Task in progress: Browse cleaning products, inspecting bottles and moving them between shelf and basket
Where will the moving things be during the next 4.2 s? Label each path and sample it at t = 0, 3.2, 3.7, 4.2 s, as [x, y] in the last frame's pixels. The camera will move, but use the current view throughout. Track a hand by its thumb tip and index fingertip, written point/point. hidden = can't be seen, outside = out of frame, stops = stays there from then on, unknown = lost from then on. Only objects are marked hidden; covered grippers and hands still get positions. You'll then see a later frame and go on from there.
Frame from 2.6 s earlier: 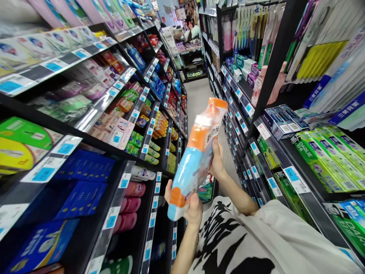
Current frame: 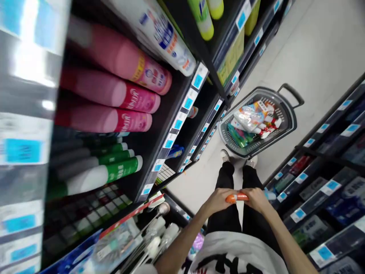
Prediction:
blue and orange spray cleaner twin pack: [252, 116] hidden [249, 117] [254, 146]
left hand: [234, 201]/[240, 195] [221, 189]/[223, 188] [231, 194]/[233, 193] [247, 197]/[244, 193]

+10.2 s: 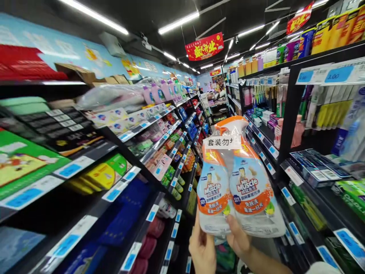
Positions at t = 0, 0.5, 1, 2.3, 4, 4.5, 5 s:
blue and orange spray cleaner twin pack: [235, 183] hidden hidden [192, 170] [212, 198] [196, 203] [197, 210]

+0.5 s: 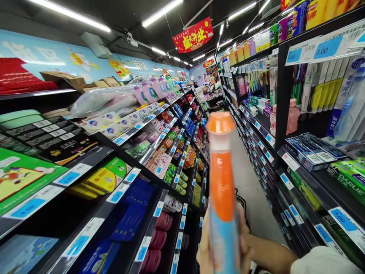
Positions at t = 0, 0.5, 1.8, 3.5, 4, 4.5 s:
blue and orange spray cleaner twin pack: hidden hidden [185, 166] [211, 191] [196, 197] [198, 203]

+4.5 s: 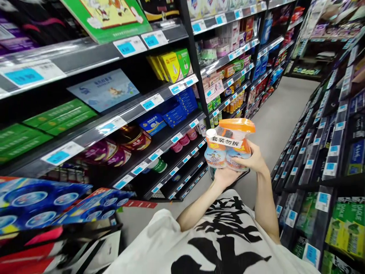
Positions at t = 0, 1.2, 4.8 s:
blue and orange spray cleaner twin pack: [229, 147] [210, 196] hidden
left hand: [228, 156]/[237, 152] [207, 198]/[205, 195] unknown
right hand: [231, 159]/[235, 145] [210, 190]/[211, 192] unknown

